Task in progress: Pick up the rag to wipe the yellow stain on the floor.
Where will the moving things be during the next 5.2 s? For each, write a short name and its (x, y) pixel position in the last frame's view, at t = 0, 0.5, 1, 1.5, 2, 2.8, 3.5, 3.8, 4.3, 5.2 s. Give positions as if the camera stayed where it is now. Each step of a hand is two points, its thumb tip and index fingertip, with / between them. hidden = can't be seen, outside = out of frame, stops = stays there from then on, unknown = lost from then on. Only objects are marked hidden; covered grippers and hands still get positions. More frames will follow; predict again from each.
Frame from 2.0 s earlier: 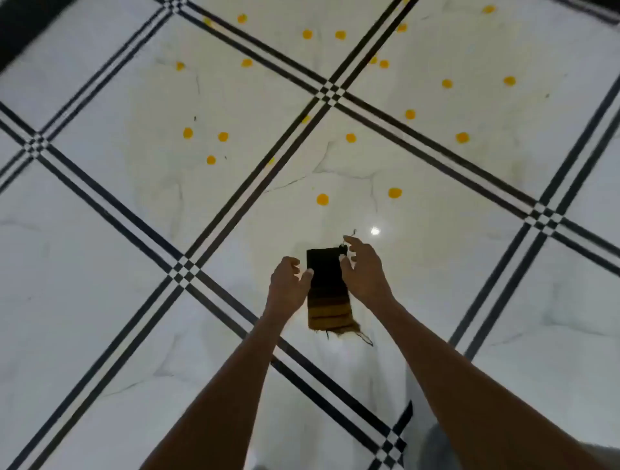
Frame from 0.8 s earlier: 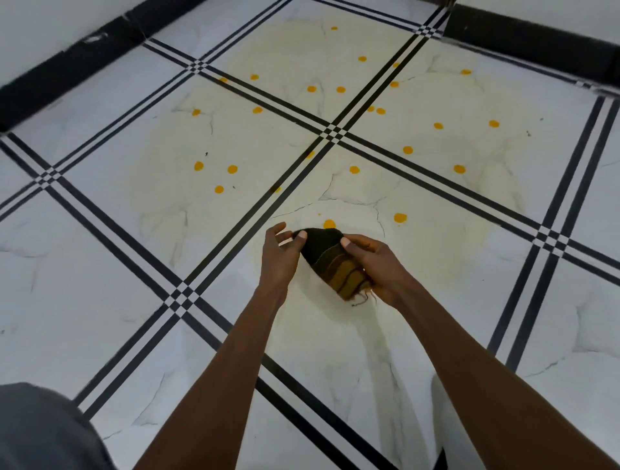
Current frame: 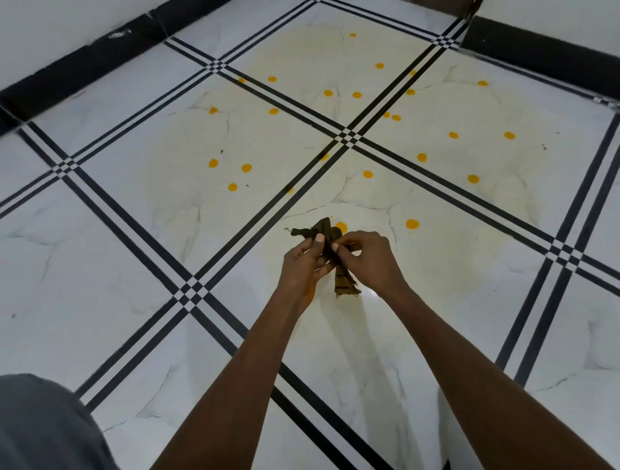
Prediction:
black and mustard plaid rag: (331, 252) (345, 254) (450, 200) (391, 252) (392, 243) (340, 160) (301, 208) (363, 258) (363, 213) (336, 211)
left hand: (321, 240)/(329, 235) (304, 239)/(307, 236) (319, 246)/(318, 242) (293, 253)/(290, 246) (289, 243)/(279, 227) (278, 228)/(268, 210) stops
right hand: (334, 242)/(335, 243) (387, 227)/(375, 227) (430, 190)/(417, 175) (377, 250)/(383, 233) (375, 245)/(384, 222) (323, 164)/(327, 148) (291, 218)/(278, 200) (343, 267)/(342, 240) (345, 222)/(343, 199) (322, 217)/(318, 195)

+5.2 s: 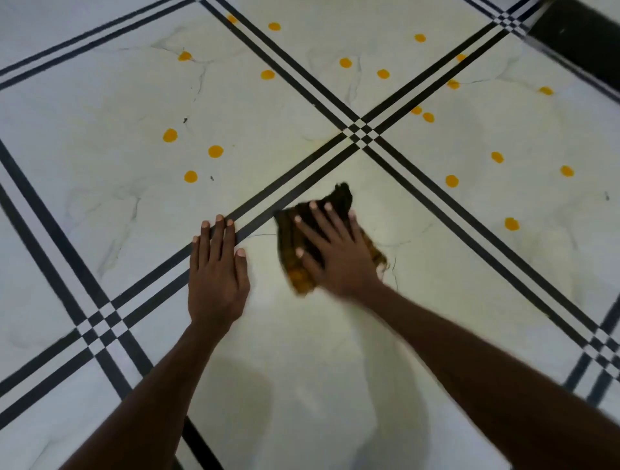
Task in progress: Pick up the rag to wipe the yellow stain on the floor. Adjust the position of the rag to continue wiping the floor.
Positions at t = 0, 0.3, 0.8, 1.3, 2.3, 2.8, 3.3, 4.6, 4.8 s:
black and mustard plaid rag: (325, 240) (397, 292) (487, 239) (450, 187) (457, 204) (441, 241) (511, 174) (447, 251) (500, 208)
left hand: (237, 251)/(226, 223) (245, 249)/(232, 222) (345, 232)/(347, 202) (347, 230)/(345, 204) (349, 230)/(345, 206) (436, 210)/(417, 202) (480, 147)/(488, 125) (381, 189)/(379, 163) (379, 189)/(377, 163)
right hand: (305, 246)/(305, 213) (376, 292)/(391, 258) (472, 233)/(491, 212) (428, 181)/(438, 161) (437, 200)/(444, 180) (463, 223)/(471, 199) (538, 182)/(537, 179) (429, 249)/(431, 216) (482, 196)/(494, 177)

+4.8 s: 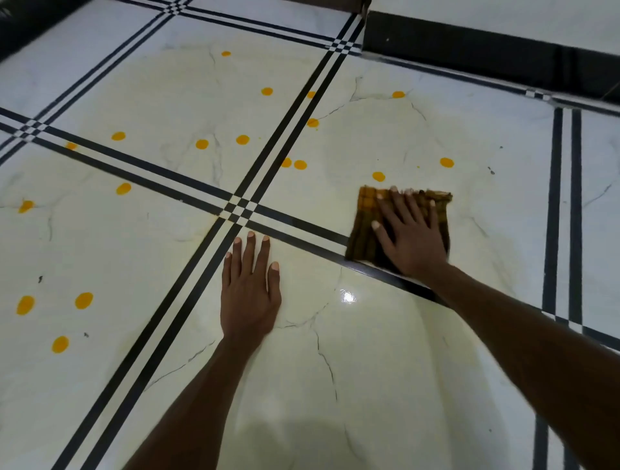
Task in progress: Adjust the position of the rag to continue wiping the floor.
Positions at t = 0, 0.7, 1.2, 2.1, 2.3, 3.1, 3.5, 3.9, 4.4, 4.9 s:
black and mustard plaid rag: (400, 228) (427, 177) (355, 217) (324, 136) (352, 160) (314, 117) (345, 141) (313, 205) (292, 184) (304, 154)
left hand: (272, 266)/(261, 237) (274, 219)/(264, 200) (274, 220)/(263, 200) (265, 185)/(253, 166) (264, 185)/(251, 167) (260, 186)/(250, 167) (261, 182)/(250, 167) stops
right hand: (378, 224)/(383, 199) (412, 167)/(421, 153) (338, 219)/(336, 196) (308, 136)/(307, 122) (344, 166)/(330, 144) (293, 118)/(299, 104) (328, 141)/(327, 119) (307, 216)/(289, 190) (273, 190)/(267, 167) (284, 154)/(290, 139)

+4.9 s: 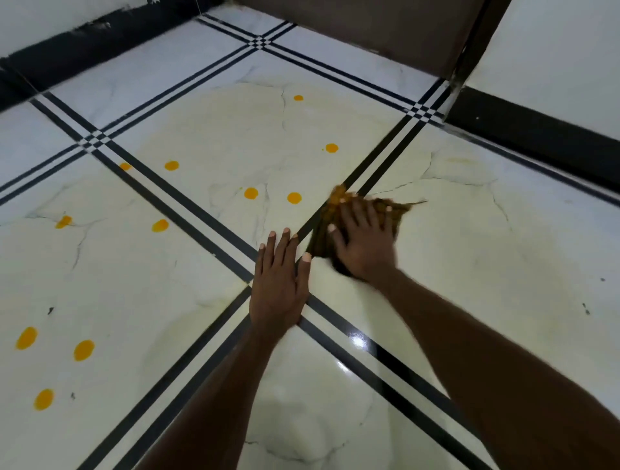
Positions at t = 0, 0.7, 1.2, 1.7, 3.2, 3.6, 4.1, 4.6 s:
black and mustard plaid rag: (356, 231) (397, 246) (454, 189) (506, 244) (498, 215) (471, 243) (439, 216) (449, 217)
left hand: (303, 256)/(294, 236) (397, 204)/(391, 201) (466, 101)/(446, 87) (492, 241)/(475, 228) (583, 81)/(561, 96) (452, 130)/(436, 125) (414, 169)/(434, 204) (426, 162)/(413, 176)
right hand: (335, 228)/(344, 208) (441, 238)/(423, 247) (532, 196)/(504, 195) (530, 213)/(511, 206) (495, 213)/(481, 198) (498, 189)/(473, 195) (506, 149)/(469, 156) (515, 207)/(501, 209)

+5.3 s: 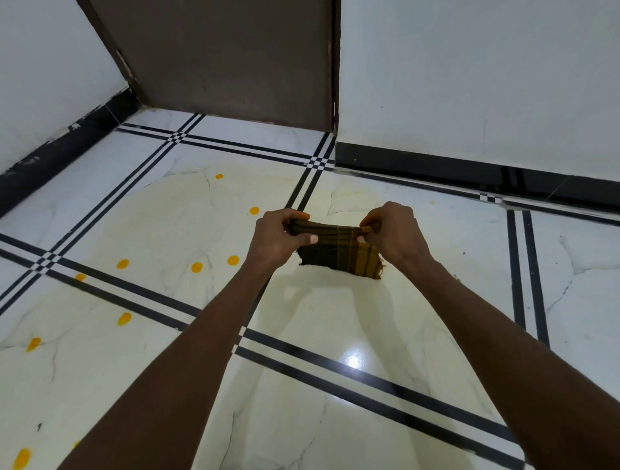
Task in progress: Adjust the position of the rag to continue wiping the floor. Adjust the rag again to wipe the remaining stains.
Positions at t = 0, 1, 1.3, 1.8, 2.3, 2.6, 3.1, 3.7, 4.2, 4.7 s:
black and mustard plaid rag: (339, 248) (263, 157) hidden hidden hidden outside outside outside (79, 455) (90, 463)
left hand: (315, 240)/(306, 219) (183, 86)/(221, 115) unknown
right hand: (360, 234)/(364, 224) (320, 91)/(299, 134) unknown

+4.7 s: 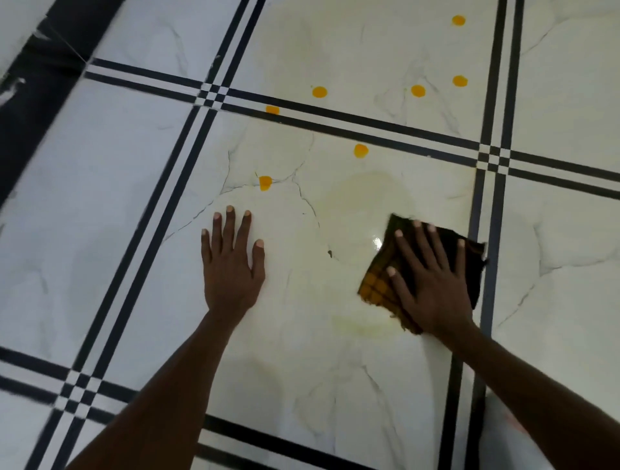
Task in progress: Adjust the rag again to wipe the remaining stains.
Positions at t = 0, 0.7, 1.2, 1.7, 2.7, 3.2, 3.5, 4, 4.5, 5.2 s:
black and mustard plaid rag: (422, 273) (409, 267) (371, 222) (350, 150) (279, 135) (279, 187) (368, 193) (362, 247) (409, 139) (390, 200)
left hand: (256, 243)/(243, 213) (255, 242)/(241, 213) (226, 220)/(202, 196) (222, 219)/(202, 194) (226, 219)/(205, 193) (225, 221)/(206, 195) (222, 219)/(206, 196) (357, 216)/(336, 191) (379, 142)/(372, 119) (303, 185)/(299, 169)
right hand: (394, 272)/(403, 234) (383, 257)/(405, 226) (346, 219)/(359, 186) (324, 142)/(330, 117) (256, 131)/(256, 108) (253, 187)/(245, 160) (344, 186)/(351, 158) (382, 226)/(388, 203) (465, 141)/(446, 131) (379, 191)/(383, 166)

